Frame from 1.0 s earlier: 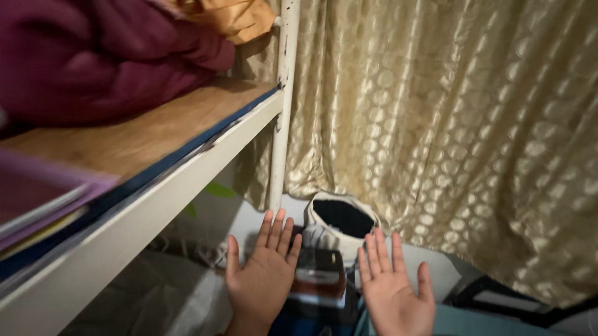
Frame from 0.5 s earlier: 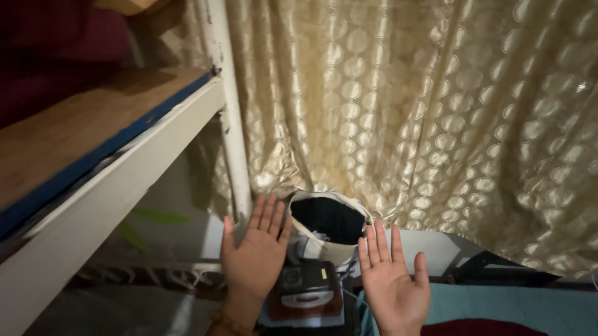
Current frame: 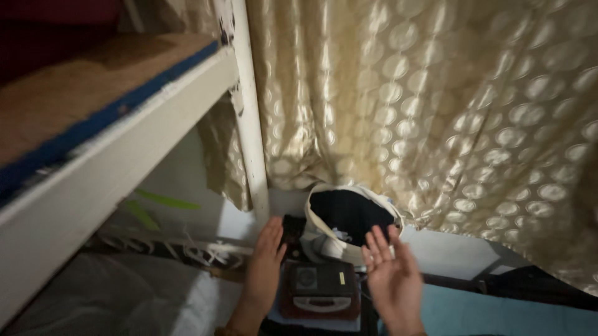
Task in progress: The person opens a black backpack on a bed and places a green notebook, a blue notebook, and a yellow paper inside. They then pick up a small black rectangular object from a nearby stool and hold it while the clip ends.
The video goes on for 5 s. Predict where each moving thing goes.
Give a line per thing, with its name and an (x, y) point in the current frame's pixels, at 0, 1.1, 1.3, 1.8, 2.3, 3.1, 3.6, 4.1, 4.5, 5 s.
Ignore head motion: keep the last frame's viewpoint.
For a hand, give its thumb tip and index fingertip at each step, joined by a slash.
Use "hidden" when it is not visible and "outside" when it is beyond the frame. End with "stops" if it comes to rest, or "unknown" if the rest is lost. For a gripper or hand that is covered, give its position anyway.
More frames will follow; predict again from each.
black calculator with yellow label and round emblem sticker: (322, 279) (324, 271) (341, 264) (392, 245) (395, 251) (388, 264) (441, 249) (435, 250) (516, 283) outside
black calculator with visible keys: hidden hidden (332, 295) (332, 295) (332, 295) (332, 295) (345, 260) (354, 250) (398, 260) outside
left hand: (263, 235)/(274, 222) (298, 274)/(287, 258) (317, 277)/(308, 256) (380, 283)/(359, 249) (337, 277)/(324, 249) (321, 319)/(320, 277) (348, 261)/(331, 228) (336, 236)/(331, 223) (369, 245)/(363, 227) outside/(516, 335)
right hand: (404, 245)/(386, 228) (349, 268)/(358, 253) (368, 260)/(382, 236) (403, 252)/(396, 237) (407, 258)/(400, 241) (398, 268)/(393, 253) (456, 258)/(444, 236) (453, 254)/(441, 238) (539, 292)/(523, 274) outside

